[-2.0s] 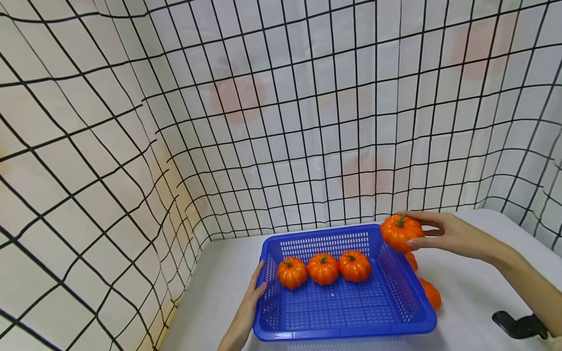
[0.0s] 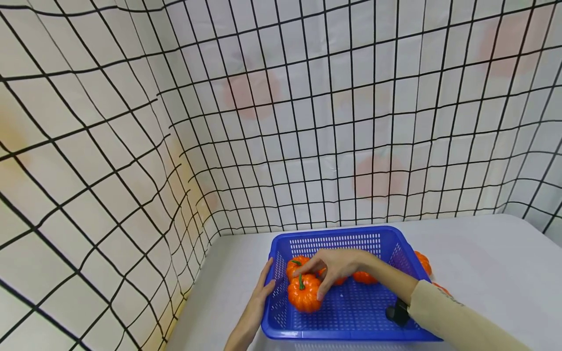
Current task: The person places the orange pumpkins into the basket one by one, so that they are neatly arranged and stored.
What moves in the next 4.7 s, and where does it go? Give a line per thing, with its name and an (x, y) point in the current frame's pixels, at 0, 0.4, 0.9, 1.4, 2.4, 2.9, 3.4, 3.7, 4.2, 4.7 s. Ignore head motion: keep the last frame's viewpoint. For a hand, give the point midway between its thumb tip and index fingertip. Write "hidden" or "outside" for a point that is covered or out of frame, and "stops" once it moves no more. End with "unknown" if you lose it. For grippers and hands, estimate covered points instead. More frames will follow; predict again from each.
orange pumpkin: (306, 293) (307, 307) (305, 310) stops
right hand: (308, 286) (309, 299) (307, 303) (307, 295) (392, 227) (433, 250) (427, 258) (425, 260) stops

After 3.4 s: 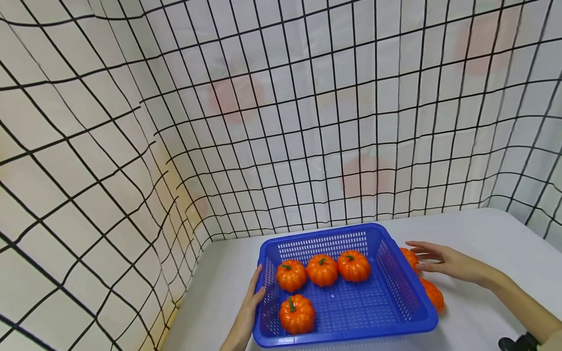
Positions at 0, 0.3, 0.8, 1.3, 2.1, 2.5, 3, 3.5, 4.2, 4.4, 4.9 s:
orange pumpkin: (410, 260) (409, 260) (407, 261) (408, 262) (413, 264) (412, 264) (418, 267) (421, 243) (391, 239) (378, 248) (350, 271)
right hand: (415, 253) (413, 255) (412, 256) (410, 258) (419, 258) (416, 258) (422, 259) (427, 238) (400, 233) (385, 241) (355, 264)

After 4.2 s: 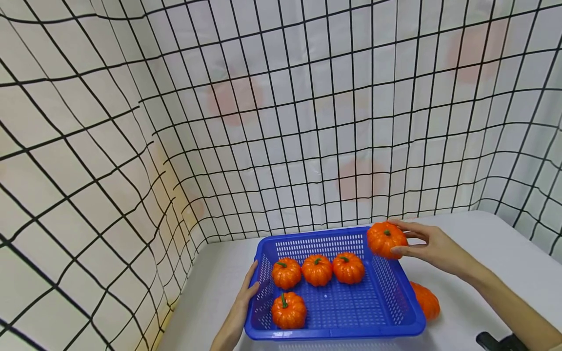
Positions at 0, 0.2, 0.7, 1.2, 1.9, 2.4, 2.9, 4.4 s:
orange pumpkin: (387, 240) (374, 248) (347, 271) (333, 289) (332, 305) (330, 307) stops
right hand: (395, 233) (381, 242) (352, 264) (337, 282) (333, 298) (333, 301) (332, 304) (422, 272)

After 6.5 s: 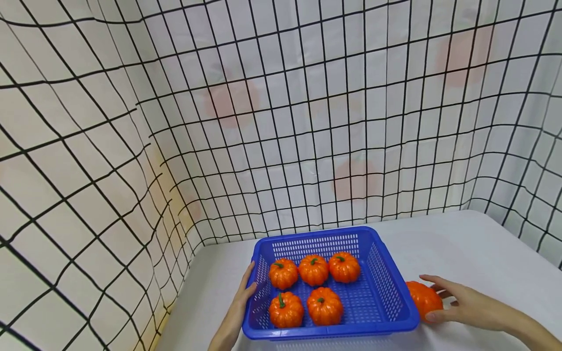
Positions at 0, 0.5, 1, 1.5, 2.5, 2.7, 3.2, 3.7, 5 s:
orange pumpkin: (424, 301) (426, 304) (432, 305) (436, 304) (446, 304) (446, 303) (446, 290) (436, 266) (375, 262)
right hand: (426, 291) (416, 294) (422, 298) (427, 301) (440, 311) (440, 306) (440, 284) (434, 261) (375, 260)

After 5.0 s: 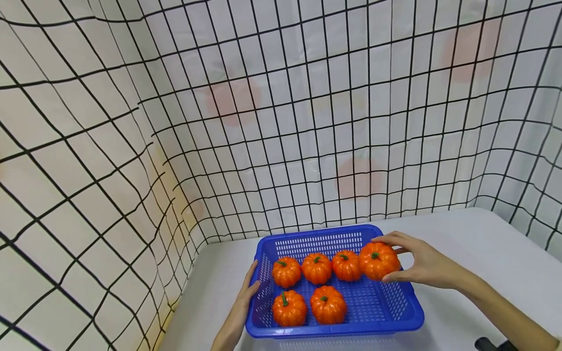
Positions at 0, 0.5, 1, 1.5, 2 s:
orange pumpkin: (379, 261) (362, 283) (360, 296) (355, 299) (357, 302)
right hand: (379, 259) (363, 282) (361, 295) (358, 295) (354, 293)

